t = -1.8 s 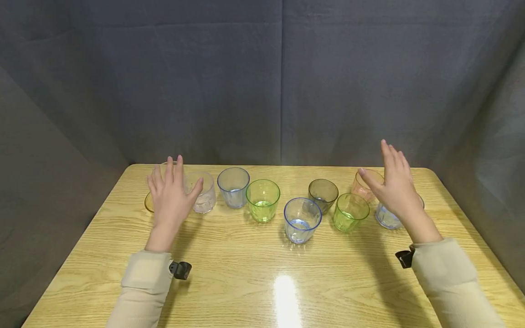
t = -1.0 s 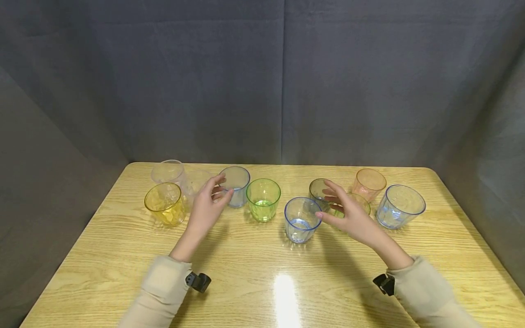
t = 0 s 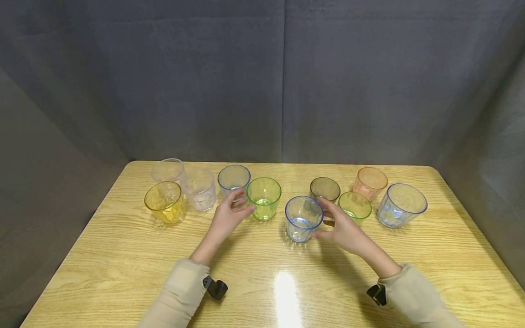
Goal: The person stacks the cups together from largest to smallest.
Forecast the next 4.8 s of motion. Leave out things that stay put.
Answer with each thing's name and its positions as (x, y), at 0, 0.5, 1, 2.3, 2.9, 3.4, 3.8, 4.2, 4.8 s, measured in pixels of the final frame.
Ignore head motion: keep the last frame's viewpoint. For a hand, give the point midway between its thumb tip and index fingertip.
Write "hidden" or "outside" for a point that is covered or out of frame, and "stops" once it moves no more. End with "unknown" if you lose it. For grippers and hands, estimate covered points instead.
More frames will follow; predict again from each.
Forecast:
translucent blue cup: (304, 220) (301, 221) (303, 222) (301, 223) (299, 222) (295, 221) (290, 220) (287, 219) (283, 221)
translucent green cup: (263, 199) (266, 199) (271, 200) (268, 203) (262, 192) (266, 186) (270, 188) (276, 190) (279, 196)
left hand: (252, 195) (256, 196) (262, 196) (263, 195) (256, 186) (258, 182) (263, 183) (268, 185) (272, 188)
right hand: (313, 212) (309, 216) (311, 216) (309, 217) (307, 215) (303, 213) (299, 211) (295, 209) (292, 207)

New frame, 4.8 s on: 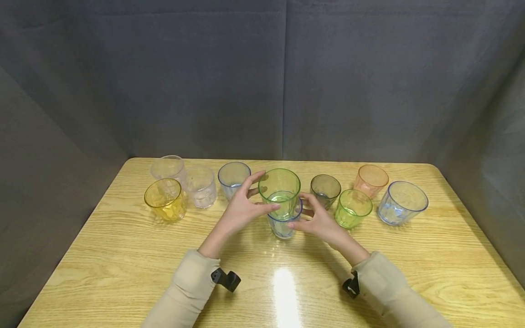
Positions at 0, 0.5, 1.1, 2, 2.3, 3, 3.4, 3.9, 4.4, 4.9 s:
translucent green cup: (280, 194) (279, 197) (281, 201) (281, 204) (281, 205) (286, 207) stops

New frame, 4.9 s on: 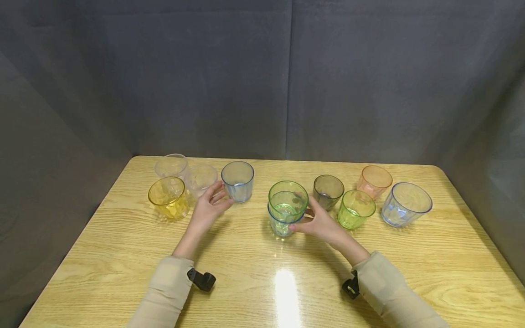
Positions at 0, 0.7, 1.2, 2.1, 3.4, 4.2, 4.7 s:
translucent blue cup: (238, 182) (241, 180) (244, 178) (252, 178) (252, 182) (250, 185) (253, 176)
left hand: (230, 189) (236, 186) (240, 182) (246, 178) (248, 176) (246, 178) (248, 169)
right hand: (291, 207) (298, 208) (307, 201) stops

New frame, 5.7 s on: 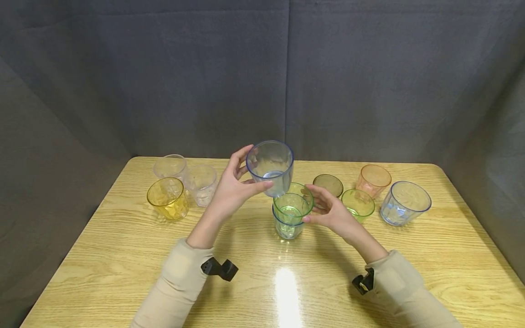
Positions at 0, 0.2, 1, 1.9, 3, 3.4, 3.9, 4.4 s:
translucent blue cup: (271, 169) (279, 172) (293, 186) (293, 194) stops
left hand: (263, 164) (270, 167) (285, 178) (287, 186) (286, 190) (280, 190) (278, 196) (280, 196)
right hand: (303, 199) (303, 199) (304, 200) (303, 201) (304, 200) (308, 198) (356, 178) (412, 175)

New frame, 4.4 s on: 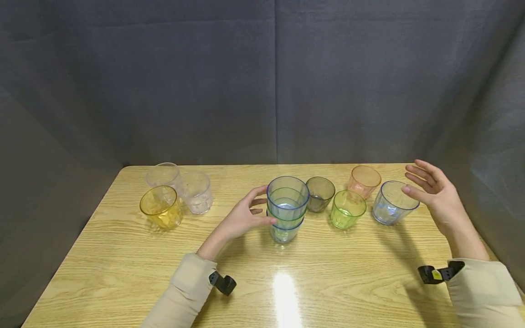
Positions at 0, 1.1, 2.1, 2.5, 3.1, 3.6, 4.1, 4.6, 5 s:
translucent blue cup: (395, 202) (395, 202) (394, 201) (395, 201) (395, 200) (396, 200) (408, 178) (381, 159) (342, 155)
right hand: (400, 175) (403, 195) (396, 194) (400, 193) (404, 192) (405, 191) (420, 176) (395, 155) (359, 149)

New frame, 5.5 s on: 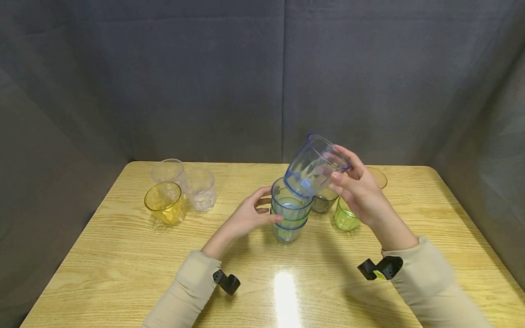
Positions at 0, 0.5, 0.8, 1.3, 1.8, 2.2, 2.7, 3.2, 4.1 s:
translucent blue cup: (315, 168) (305, 177) (305, 178) (301, 180) (299, 184) (296, 185) stops
left hand: (280, 200) (280, 200) (280, 199) (280, 199) (280, 199) (280, 198) (278, 199) (277, 198) (236, 190)
right hand: (328, 158) (314, 168) (312, 169) (309, 172) (306, 175) (304, 177) stops

